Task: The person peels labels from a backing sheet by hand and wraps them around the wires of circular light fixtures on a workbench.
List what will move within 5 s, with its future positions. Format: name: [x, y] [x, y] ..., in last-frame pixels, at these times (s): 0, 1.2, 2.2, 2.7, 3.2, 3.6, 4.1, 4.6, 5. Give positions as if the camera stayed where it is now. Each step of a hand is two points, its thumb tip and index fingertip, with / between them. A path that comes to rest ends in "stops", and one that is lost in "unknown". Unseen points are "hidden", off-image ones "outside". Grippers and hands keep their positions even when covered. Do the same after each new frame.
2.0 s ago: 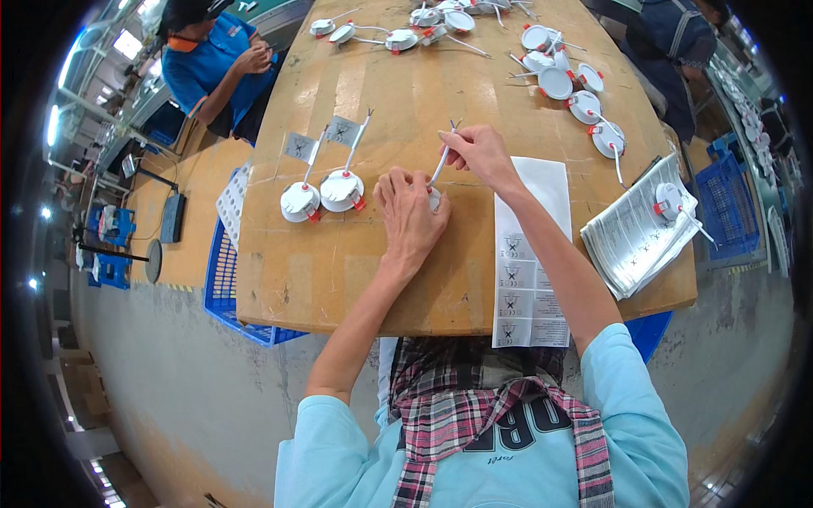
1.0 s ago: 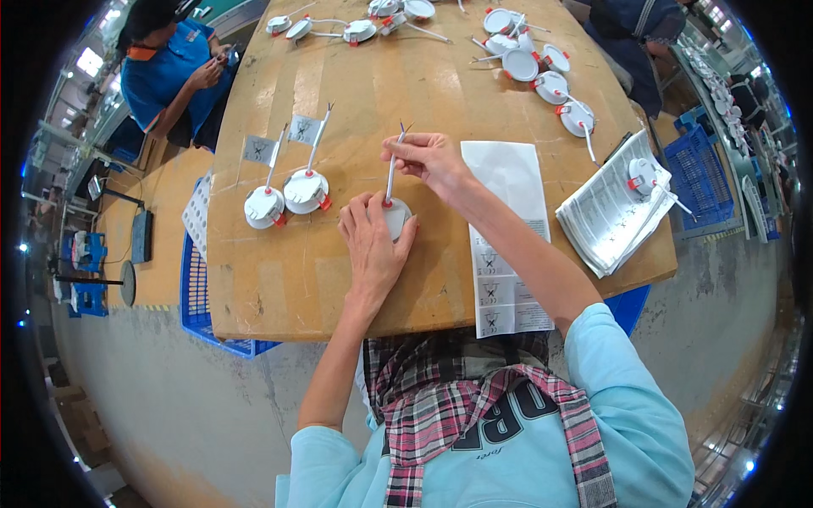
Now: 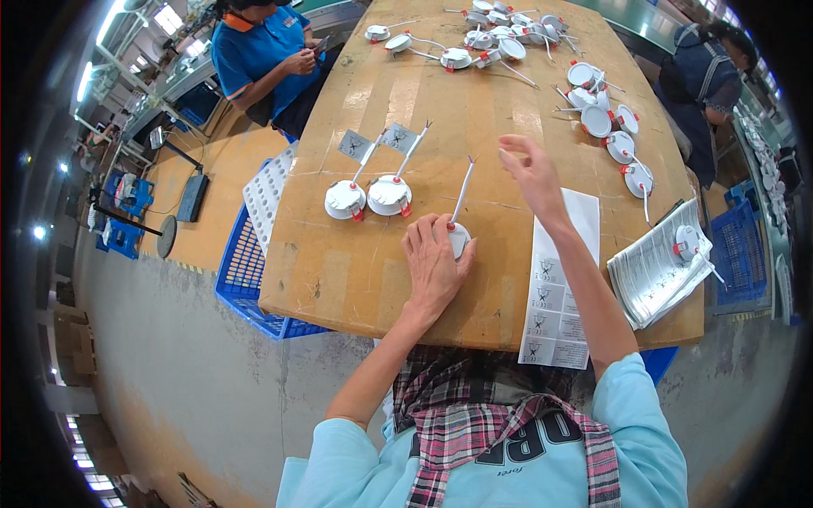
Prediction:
white label backing sheet: [560, 277] [560, 277] [562, 276] [555, 268] [552, 271] [548, 269] stops
left hand: [471, 244]/[447, 216] [460, 235]/[432, 209] [540, 259]/[527, 244] [531, 251]/[532, 244] [529, 249]/[534, 252] [522, 238]/[529, 253] [521, 235]/[529, 251] stops

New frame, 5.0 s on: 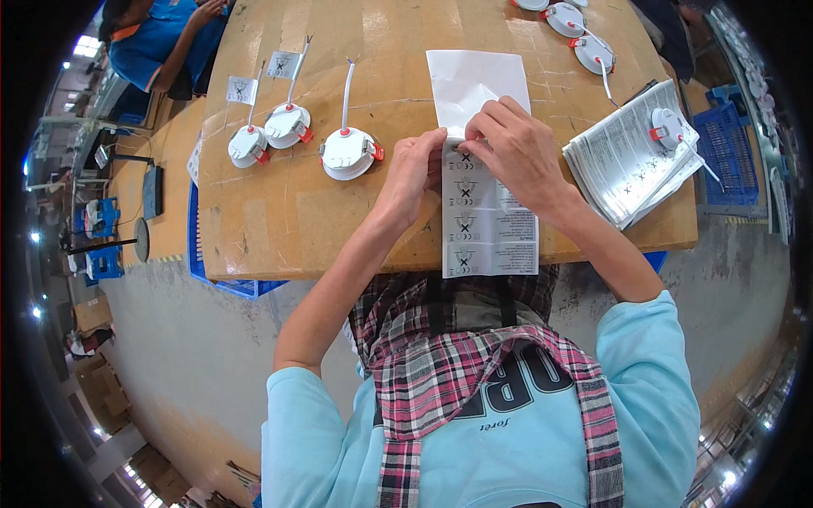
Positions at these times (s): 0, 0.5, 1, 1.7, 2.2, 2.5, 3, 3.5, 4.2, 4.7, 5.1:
white round light fixture with red clips and wire: [347, 152] [347, 152] [347, 152] [347, 152] [347, 155] [371, 191] stops
silver printed label: [483, 159] [483, 155] [644, 113] [445, 154] [421, 112] [373, 112] [333, 120] [308, 139] [323, 125] stops
left hand: [440, 131]/[462, 144] [443, 126]/[461, 140] [438, 120]/[426, 143] [449, 128]/[449, 122] [379, 154]/[330, 129] [381, 172]/[336, 149] [292, 154]/[314, 127] [334, 126]/[341, 123] [334, 119]/[344, 119] stops
right hand: [469, 147]/[479, 138] [473, 145]/[481, 136] [645, 99]/[636, 101] [476, 91]/[479, 79] [485, 96]/[486, 96] [442, 90]/[445, 93] [389, 98]/[401, 100] [372, 114]/[382, 109] [373, 113]/[376, 110] [375, 109]/[378, 108] [375, 100]/[383, 105]

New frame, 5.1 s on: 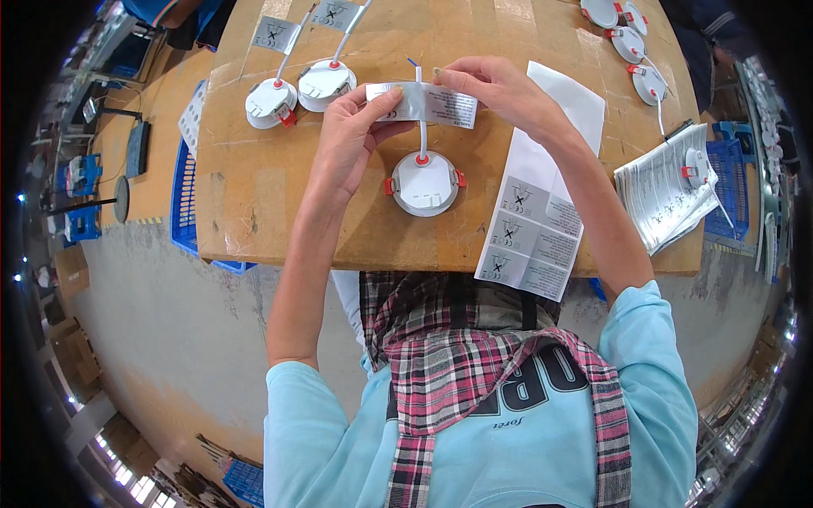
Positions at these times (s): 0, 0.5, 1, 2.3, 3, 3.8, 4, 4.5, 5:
white round light fixture with red clips and wire: [424, 184] [424, 182] [425, 177] [432, 169] [424, 173] [428, 161] stops
silver printed label: [420, 103] [429, 103] [442, 98] [448, 87] [426, 95] [436, 83] stops
left hand: [393, 91]/[405, 90] [404, 88]/[417, 88] [389, 115]/[369, 97] [416, 156]/[412, 127] [424, 56]/[467, 63] [409, 71]/[421, 71] [406, 71]/[415, 78] [403, 76]/[410, 79] [403, 79]/[410, 77]
right hand: [441, 80]/[440, 85] [424, 85]/[430, 91] [436, 82]/[448, 91] [445, 96]/[449, 95] [439, 110]/[428, 81] [459, 69]/[454, 70] [453, 68]/[456, 71] [448, 69]/[452, 72] [449, 77]/[449, 73]

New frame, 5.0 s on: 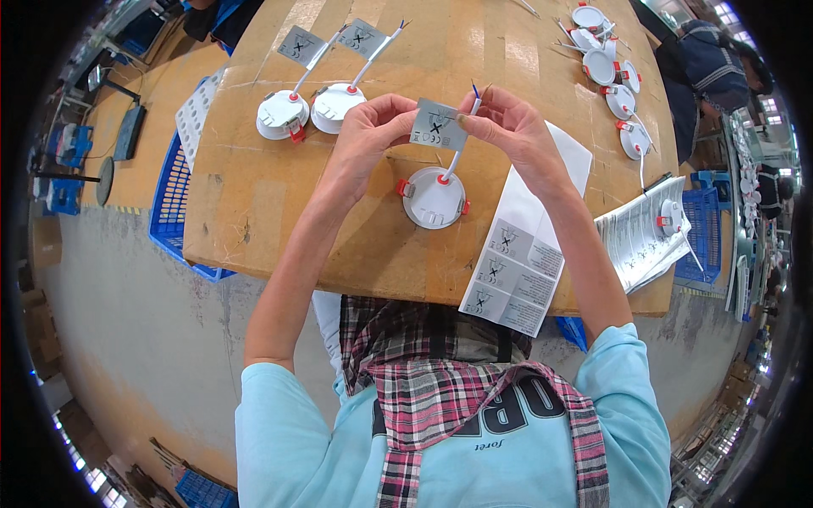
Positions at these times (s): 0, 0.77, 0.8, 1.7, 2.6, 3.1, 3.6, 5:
silver printed label: [441, 126] [448, 135] [449, 137] [481, 181] [447, 137] [443, 135] [445, 136] [466, 134]
left hand: [416, 115]/[421, 114] [410, 154]/[414, 121] [420, 162]/[425, 133] [420, 153]/[419, 130] [425, 122]/[423, 123] [422, 118]/[422, 120] [422, 117]/[425, 121] [424, 147]/[419, 135]
right hand: [461, 121]/[460, 117] [467, 142]/[479, 131] [466, 143]/[477, 132] [491, 182]/[493, 170] [473, 150]/[483, 155] [467, 148]/[476, 155] [467, 151]/[474, 154] [464, 126]/[476, 129]

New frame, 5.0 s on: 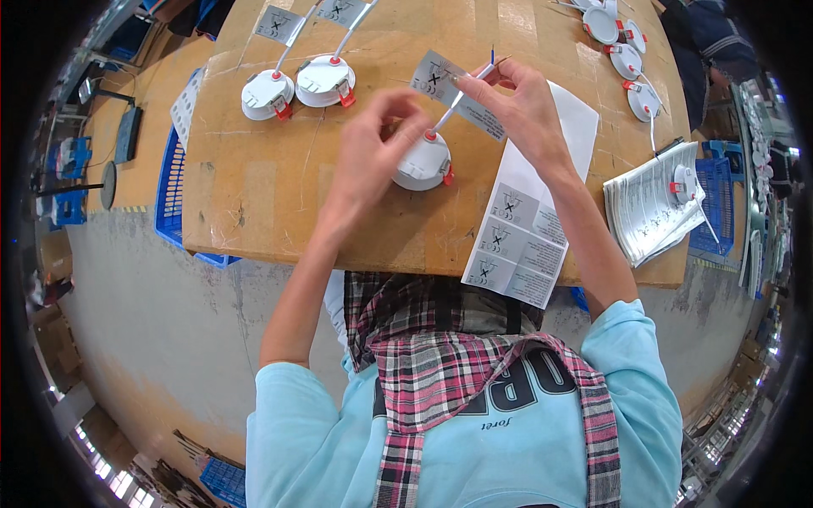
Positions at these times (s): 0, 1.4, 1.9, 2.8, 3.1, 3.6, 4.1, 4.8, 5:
silver printed label: [460, 95] [439, 107] [426, 101] [437, 90] [458, 102] [503, 146] [481, 142] [448, 100] [443, 87]
left hand: [415, 111]/[410, 100] [461, 73]/[492, 106] [430, 69]/[443, 89] [405, 63]/[424, 68] [428, 121]/[440, 115] [409, 118]/[412, 101] [426, 101]/[442, 97] [431, 90]/[435, 92] [418, 77]/[422, 75]
right hand: [455, 86]/[470, 90] [457, 105]/[457, 94] [464, 109]/[460, 93] [463, 94]/[468, 88] [462, 101]/[473, 93] [493, 140]/[512, 143] [483, 133]/[498, 139] [481, 116]/[488, 99] [490, 110]/[498, 103]

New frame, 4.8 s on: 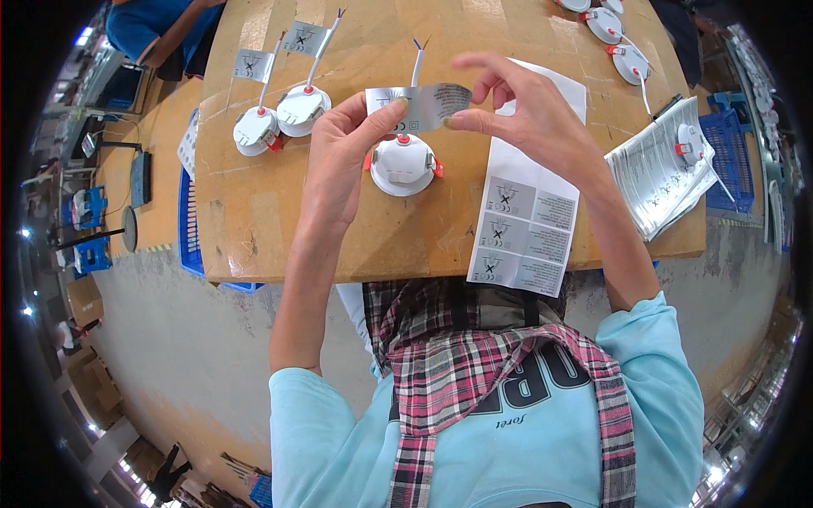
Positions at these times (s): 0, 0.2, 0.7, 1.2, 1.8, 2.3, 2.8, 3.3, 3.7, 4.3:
white round light fixture with red clips and wire: [403, 165] [403, 165] [403, 165] [403, 165] [403, 165] [403, 165] [408, 176] [420, 172] [410, 183] [415, 183]
silver printed label: [419, 107] [414, 94] [432, 90] [428, 88] [426, 89] [426, 95] [437, 101] [441, 99] [431, 110] [436, 113]
left hand: [399, 101]/[407, 100] [386, 89]/[393, 86] [393, 83]/[399, 79] [393, 76]/[397, 77] [387, 78]/[399, 77] [388, 83]/[402, 81] [386, 81]/[399, 84] [438, 163]/[417, 143] [428, 119]/[425, 123] [449, 69]/[502, 105]
right hand: [457, 115]/[463, 95] [465, 106]/[475, 97] [455, 90]/[459, 88] [449, 89]/[454, 91] [445, 91]/[451, 94] [464, 103]/[473, 98] [426, 94]/[444, 94] [440, 81]/[452, 92] [429, 89]/[441, 100] [434, 103]/[443, 104]

